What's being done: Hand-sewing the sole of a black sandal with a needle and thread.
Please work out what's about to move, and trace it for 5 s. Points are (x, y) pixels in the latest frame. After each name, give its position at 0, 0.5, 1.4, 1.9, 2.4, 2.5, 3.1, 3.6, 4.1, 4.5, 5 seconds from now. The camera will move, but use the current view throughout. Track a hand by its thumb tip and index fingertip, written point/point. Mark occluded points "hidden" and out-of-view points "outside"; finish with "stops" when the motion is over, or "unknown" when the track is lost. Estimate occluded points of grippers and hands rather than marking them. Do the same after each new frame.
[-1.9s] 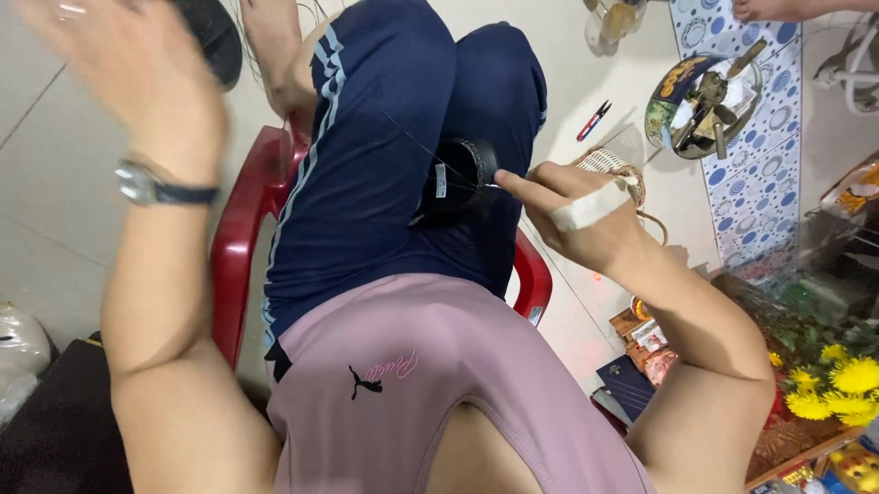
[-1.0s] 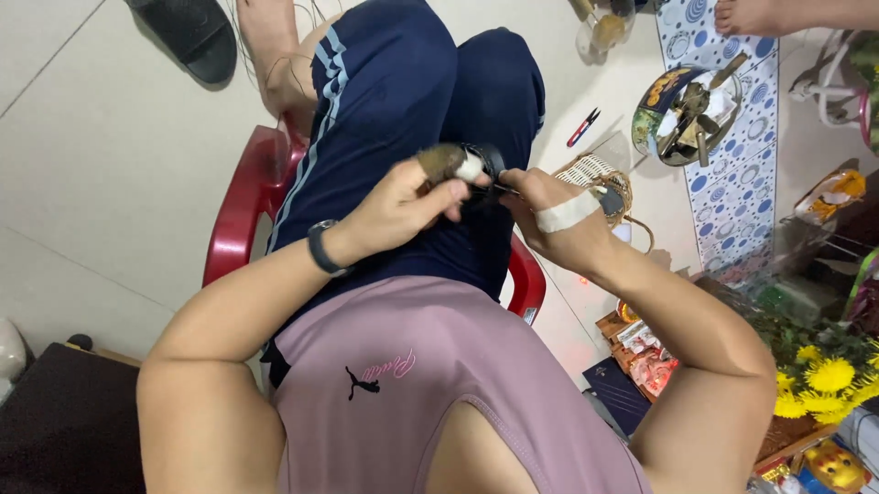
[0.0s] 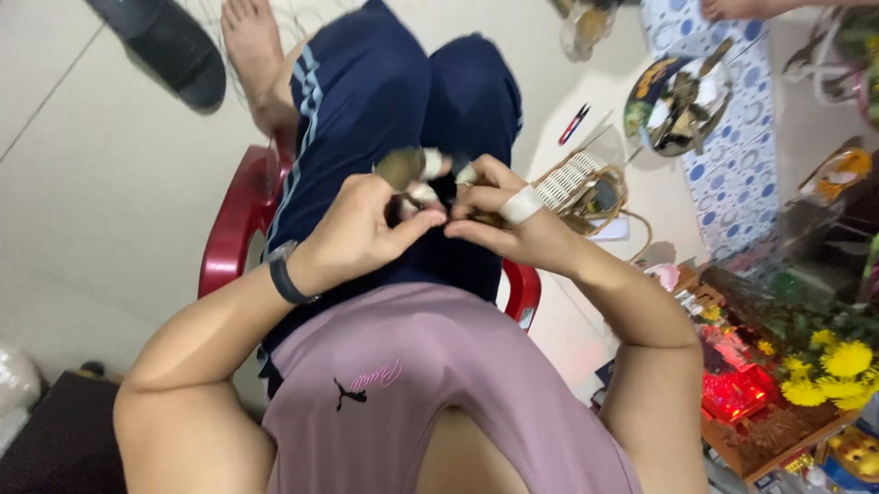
black slide sandal: (446, 185) (446, 185) (446, 185) (452, 197) (465, 202) (468, 213) (411, 191) (455, 189) (462, 195) (455, 212) (455, 212)
wooden-handled sewing awl: (483, 217) (538, 190) (518, 192) (500, 201) (502, 221) (502, 225) (503, 243) (494, 231) (562, 255) (511, 255) (696, 285)
dark sewing thread: (442, 213) (432, 183) (369, 153) hidden hidden hidden hidden hidden (513, 231) (461, 248) (457, 223)
left hand: (445, 224)/(440, 168) (374, 190)/(373, 108) (255, 105)/(238, 102) (469, 223)/(446, 183) (486, 230)/(460, 190) (490, 235)/(465, 193) (475, 249)/(473, 234) (481, 260)/(477, 252) (487, 239)/(482, 224) (458, 257)/(449, 233) (221, 127)/(220, 109)
right hand: (459, 225)/(458, 217) (522, 200)/(522, 156) (505, 198)/(496, 183) (510, 201)/(480, 194) (509, 209)/(482, 195) (504, 211)/(493, 205) (486, 243)/(489, 231) (486, 234)/(486, 213) (558, 275)/(529, 244) (478, 252)/(472, 249) (745, 260)/(743, 270)

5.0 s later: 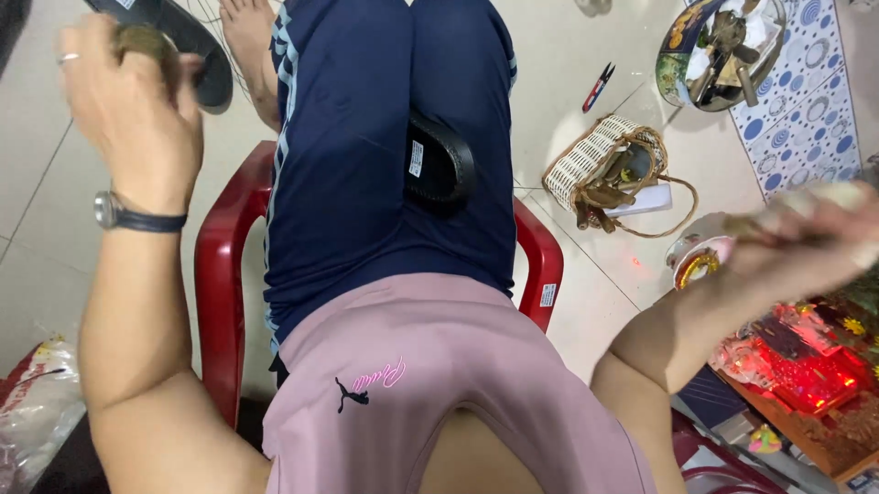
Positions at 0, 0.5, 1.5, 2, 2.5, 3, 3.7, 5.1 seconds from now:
black slide sandal: (438, 162) (443, 156) (450, 146) (452, 142) (437, 142) (437, 142) (448, 144) (430, 152)
wooden-handled sewing awl: (749, 229) (656, 209) (502, 176) (496, 174) (479, 173) (480, 176) (509, 196) (509, 187)
dark sewing thread: (446, 172) hidden hidden hidden (389, 152) (455, 166) hidden (435, 173)
left hand: (192, 90)/(185, 67) (460, 171)/(469, 200) (460, 183)/(432, 167) (465, 178)/(438, 158) (290, 88)/(281, 66) (450, 192)/(458, 179) (460, 190)/(441, 161) (425, 187)/(417, 166)
right hand: (812, 190)/(810, 204) (490, 174)/(474, 175) (520, 183)/(482, 164) (509, 185)/(479, 159) (481, 186)/(480, 165) (483, 186)/(478, 168) (483, 205)/(477, 192) (485, 195)/(481, 153)

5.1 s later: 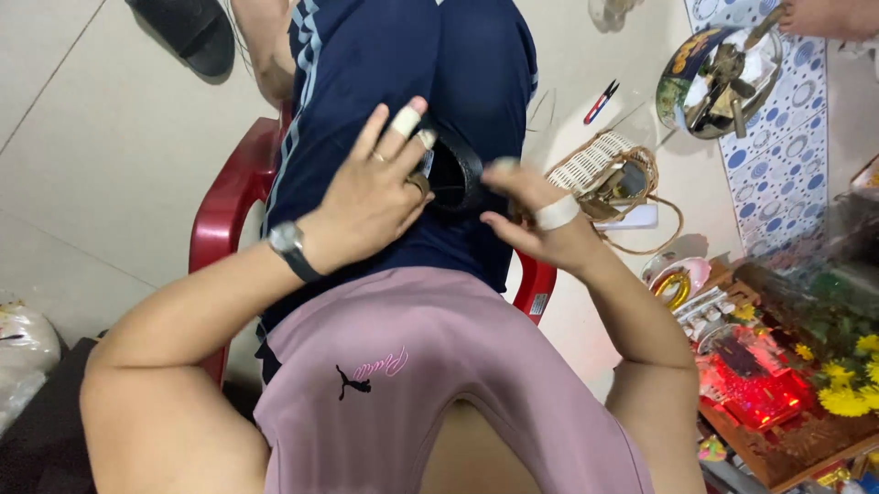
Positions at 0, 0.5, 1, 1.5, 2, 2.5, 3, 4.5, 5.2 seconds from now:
black slide sandal: (453, 167) (453, 167) (453, 167) (444, 154) (435, 183) (454, 203) (443, 197) (440, 179) (448, 211)
wooden-handled sewing awl: (516, 209) (503, 203) (508, 196) (480, 202) (473, 215) (467, 228) (460, 241) (474, 259) (482, 272)
left hand: (434, 201)/(428, 179) (455, 180)/(468, 158) (383, 164)/(366, 142) (463, 223)/(454, 194) (446, 247)/(447, 219) (447, 253)/(447, 225) (451, 251)/(453, 216) (451, 257)/(457, 227) (466, 281)/(465, 247)
right hand: (493, 213)/(492, 173) (488, 195)/(463, 177) (519, 196)/(484, 184) (488, 217)/(478, 211) (467, 247)/(464, 240) (461, 249)/(461, 234) (460, 246)/(458, 231) (470, 262)/(470, 236) (479, 274)/(477, 247)

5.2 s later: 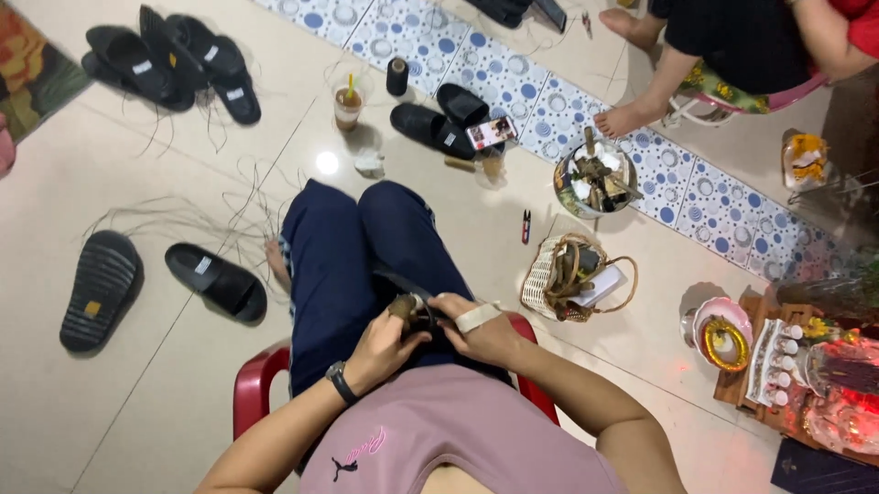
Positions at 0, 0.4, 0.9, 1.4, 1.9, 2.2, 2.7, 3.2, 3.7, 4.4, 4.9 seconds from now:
wooden-handled sewing awl: (439, 322) (429, 318) (428, 318) (432, 329) (455, 333) (460, 325) (426, 340) (481, 299) (427, 313) (483, 249) (487, 215)
dark sewing thread: hidden hidden hidden (409, 325) (334, 332) (426, 321) (399, 338) (384, 322) hidden hidden hidden
left hand: (431, 335)/(418, 308) (413, 327)/(404, 330) (401, 324)/(406, 316) (403, 334)/(401, 321) (429, 326)/(417, 305) (417, 322)/(403, 307) (397, 350)/(388, 307) (338, 326)/(338, 314) (357, 275)/(366, 284) (168, 295)/(121, 290) (335, 288)/(312, 251)
right hand: (438, 325)/(427, 305) (431, 320)/(428, 314) (429, 324)/(428, 314) (431, 338)/(426, 322) (468, 335)/(431, 315) (448, 333)/(436, 319) (408, 349)/(406, 344) (481, 301)/(471, 279) (428, 313)/(403, 309) (464, 257)/(484, 214) (471, 194)/(491, 175)

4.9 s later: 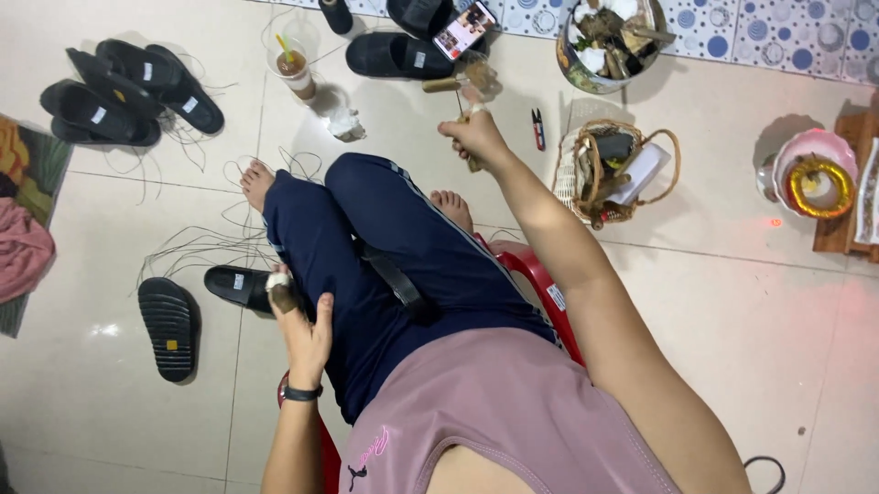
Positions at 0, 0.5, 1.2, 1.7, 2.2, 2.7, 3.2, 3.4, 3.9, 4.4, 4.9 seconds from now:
black slide sandal: (398, 283) (398, 283) (398, 283) (398, 283) (369, 255) (368, 242) (365, 235) (362, 232) (368, 238) stops
wooden-handled sewing awl: (470, 144) (395, 163) (399, 193) (432, 253) (434, 283) (424, 250) (432, 250) (429, 251) (429, 251) (431, 245) (429, 264)
left hand: (323, 291)/(284, 263) (412, 287)/(337, 192) (352, 297)/(291, 207) (366, 319)/(304, 265) (422, 320)/(404, 284) (421, 298)/(392, 261) (423, 295)/(402, 261) (422, 296)/(398, 261) (419, 300)/(377, 260) (418, 305)/(380, 257) (415, 299)/(382, 252)
right hand: (442, 128)/(461, 94) (374, 198)/(361, 144) (381, 232)/(354, 166) (411, 264)/(393, 248) (409, 292)/(392, 261) (399, 260)/(382, 238) (406, 259)/(390, 238) (402, 259)/(388, 240) (399, 264)/(396, 246) (403, 254)/(399, 249) (411, 294)/(397, 245)

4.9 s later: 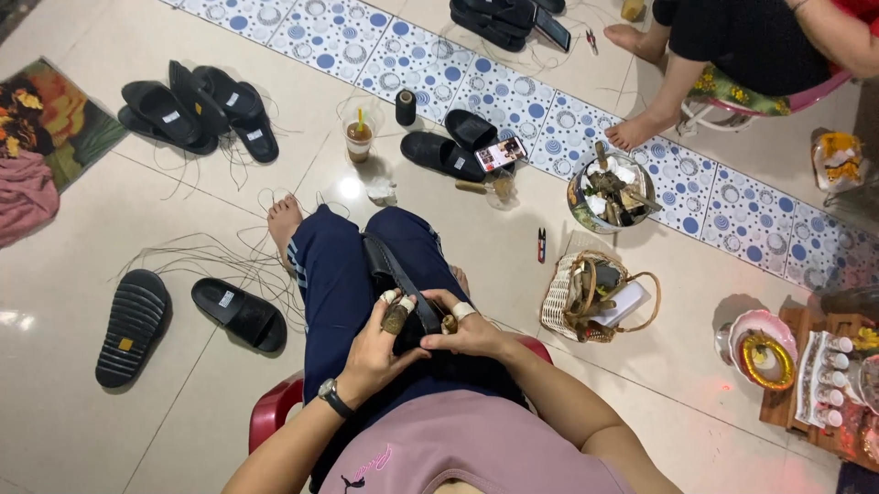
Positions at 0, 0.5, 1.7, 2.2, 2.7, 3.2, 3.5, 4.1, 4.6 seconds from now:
wooden-handled sewing awl: (448, 322) (449, 321) (450, 317) (449, 317) (449, 318) (451, 318) (450, 318) (450, 317) (498, 285)
dark sewing thread: hidden (343, 310) (325, 340) hidden hidden hidden hidden hidden (346, 336)
left hand: (430, 350)/(417, 297) (279, 318)/(288, 315) (425, 349)/(415, 341) (425, 350)/(416, 341) (428, 351)/(419, 341) (426, 352)/(419, 343) (426, 353)/(420, 343) (425, 349)/(414, 339) (236, 346)/(223, 335)
right hand: (425, 345)/(423, 298) (422, 338)/(419, 298) (426, 329)/(421, 297) (422, 328)/(418, 295) (423, 328)/(418, 294) (424, 330)/(420, 298) (424, 328)/(420, 300) (426, 330)/(421, 298) (490, 280)/(490, 270)

